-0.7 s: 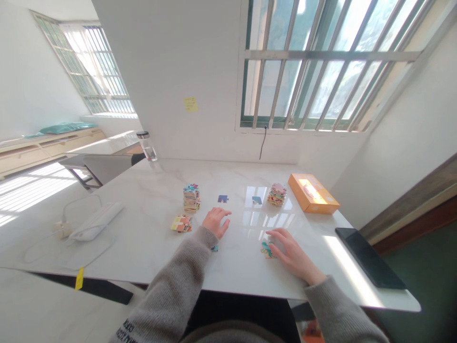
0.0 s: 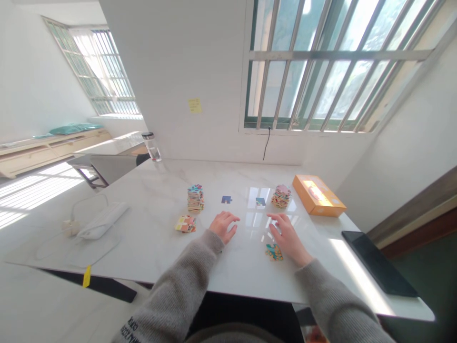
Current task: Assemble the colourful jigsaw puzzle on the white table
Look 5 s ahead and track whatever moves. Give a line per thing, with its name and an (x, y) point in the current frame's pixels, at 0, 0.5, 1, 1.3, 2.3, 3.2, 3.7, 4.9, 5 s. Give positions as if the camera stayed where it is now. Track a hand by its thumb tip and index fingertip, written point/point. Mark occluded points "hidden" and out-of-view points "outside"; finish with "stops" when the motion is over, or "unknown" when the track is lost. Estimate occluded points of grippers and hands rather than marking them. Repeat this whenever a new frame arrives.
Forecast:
small stack of colourful puzzle pieces: (195, 191) (196, 191) (197, 192) (197, 193) (237, 220) (244, 228) stops
purple and pink puzzle piece: hidden hidden hidden hidden (196, 195) (196, 195) (196, 195) (236, 210) (241, 212)
left hand: (235, 226)/(239, 222) (206, 202)/(211, 189) (196, 200)/(204, 187) (194, 200)/(202, 190) (232, 227)/(241, 218) (220, 211)/(227, 203) (196, 202)/(194, 195) (232, 219)/(230, 211) (236, 221)/(234, 214)
right hand: (272, 224)/(267, 217) (271, 226)/(266, 217) (271, 227)/(266, 217) (270, 227)/(265, 217) (271, 228)/(265, 218) (269, 230)/(263, 220) (269, 230)/(263, 219) (267, 227)/(261, 217) (263, 227)/(257, 217)

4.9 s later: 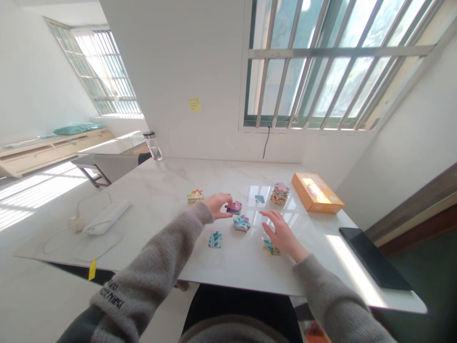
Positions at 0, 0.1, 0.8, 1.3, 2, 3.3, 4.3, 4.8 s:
purple and pink puzzle piece: (234, 207) (239, 209) (243, 216) (249, 213) (250, 216) (251, 214) (241, 218) (242, 220)
left hand: (231, 215)/(229, 208) (234, 218)/(233, 211) (243, 221)/(242, 214) (240, 214)/(242, 206) (247, 225)/(248, 210) (189, 184)/(187, 189) (240, 228)/(240, 211) (241, 231)/(241, 220)
right hand: (265, 223)/(259, 214) (261, 223)/(255, 213) (248, 221)/(244, 215) (253, 213)/(249, 212) (256, 212)/(250, 209) (255, 215)/(253, 208) (248, 221)/(242, 221) (247, 228)/(244, 224)

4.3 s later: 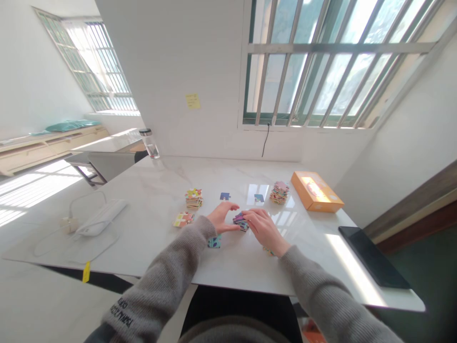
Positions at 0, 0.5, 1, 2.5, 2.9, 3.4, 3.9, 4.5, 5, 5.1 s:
purple and pink puzzle piece: (241, 218) (241, 220) (242, 218) (244, 214) (241, 213) (243, 213) (242, 212) (267, 212) stops
left hand: (239, 228)/(239, 211) (240, 230)/(241, 219) (237, 229)/(238, 211) (241, 219)/(241, 207) (237, 209)/(236, 202) (239, 213)/(236, 211) (241, 213)/(239, 208) (235, 208)/(234, 204) (235, 211)/(235, 209) (235, 212)/(236, 209)
right hand: (248, 221)/(242, 221) (246, 228)/(244, 223) (242, 222)/(241, 212) (244, 221)/(245, 211) (246, 215)/(247, 217) (246, 213)/(246, 201) (246, 217)/(243, 204) (267, 214)/(264, 208) stops

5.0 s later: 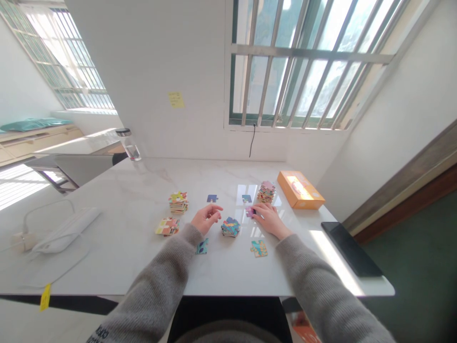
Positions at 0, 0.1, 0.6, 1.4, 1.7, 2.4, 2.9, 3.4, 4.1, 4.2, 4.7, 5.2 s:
teal puzzle piece with orange stripe: (230, 225) (230, 225) (230, 225) (231, 223) (233, 219) (231, 217) (228, 219) (235, 205) (228, 203) stops
red and navy puzzle piece: hidden hidden hidden hidden (228, 226) (228, 226) (228, 226) (228, 226) (228, 226) (228, 226) (231, 224) (230, 214)
left hand: (221, 214)/(222, 211) (221, 215)/(222, 212) (225, 233)/(230, 223) (229, 229)/(229, 220) (228, 226)/(230, 216) (227, 217)/(226, 213) (227, 218)/(226, 214) (214, 206)/(213, 205) (222, 219)/(224, 215) (225, 228)/(228, 222) (227, 229)/(226, 226) (225, 221)/(226, 218)
right hand: (254, 215)/(250, 210) (255, 214)/(251, 208) (237, 228)/(235, 224) (237, 221)/(234, 211) (234, 218)/(230, 208) (235, 218)/(239, 219) (234, 227)/(230, 214) (240, 209)/(238, 203) (234, 208)/(230, 204) (235, 210)/(231, 205) (240, 209)/(234, 208) (236, 214)/(229, 205)

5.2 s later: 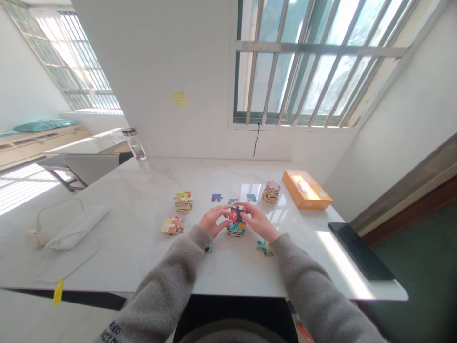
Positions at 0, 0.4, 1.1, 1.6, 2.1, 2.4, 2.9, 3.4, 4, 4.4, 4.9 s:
red and navy puzzle piece: (236, 213) (235, 211) (219, 213) (219, 215) hidden hidden hidden (219, 215) stops
teal, orange and brown puzzle piece: (236, 226) (236, 226) (236, 226) (236, 226) (237, 225) (237, 224) (235, 221) (235, 255) stops
left hand: (231, 220)/(232, 218) (231, 220)/(233, 211) (215, 219)/(219, 214) (214, 221)/(218, 218) (232, 232)/(237, 225) (232, 231)/(235, 228) (230, 227)/(229, 224) (228, 263)/(230, 257) (226, 233)/(229, 224) (229, 232)/(230, 227) (226, 229)/(225, 226)
right hand: (241, 214)/(235, 205) (237, 214)/(239, 207) (248, 209)/(243, 205) (245, 215)/(239, 209) (251, 216)/(246, 212) (251, 217)/(245, 211) (252, 217)/(245, 214) (241, 231)/(239, 223) (241, 230)/(240, 219) (240, 231)/(239, 219) (239, 264)/(238, 251)

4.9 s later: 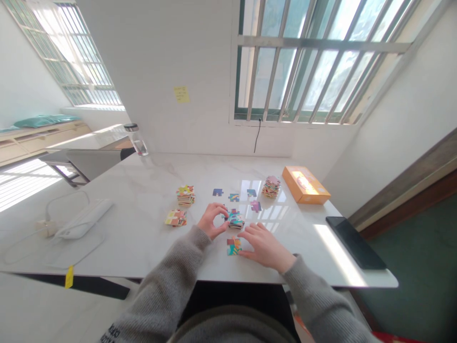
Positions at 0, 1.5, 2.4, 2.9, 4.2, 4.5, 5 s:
light blue leaf-patterned corner puzzle piece: hidden hidden (206, 236) (207, 247) (209, 239) (205, 240) (205, 240)
teal, orange and brown puzzle piece: (234, 247) (256, 221) (255, 221) (255, 221) (255, 221) (255, 221) hidden
light blue puzzle piece with purple patch: (233, 216) (235, 218) (232, 233) (218, 246) (220, 240) stops
left hand: (227, 221)/(226, 218) (230, 225)/(229, 220) (209, 236)/(213, 229) (203, 253)/(209, 249) (201, 246)/(209, 242) (201, 242)/(205, 232) (204, 243)/(208, 235)
right hand: (240, 253)/(238, 242) (256, 216)/(257, 215) (236, 240)/(233, 232) (226, 251)/(218, 246) (269, 247)/(264, 243) (261, 240)/(253, 233) (241, 224)/(238, 218)

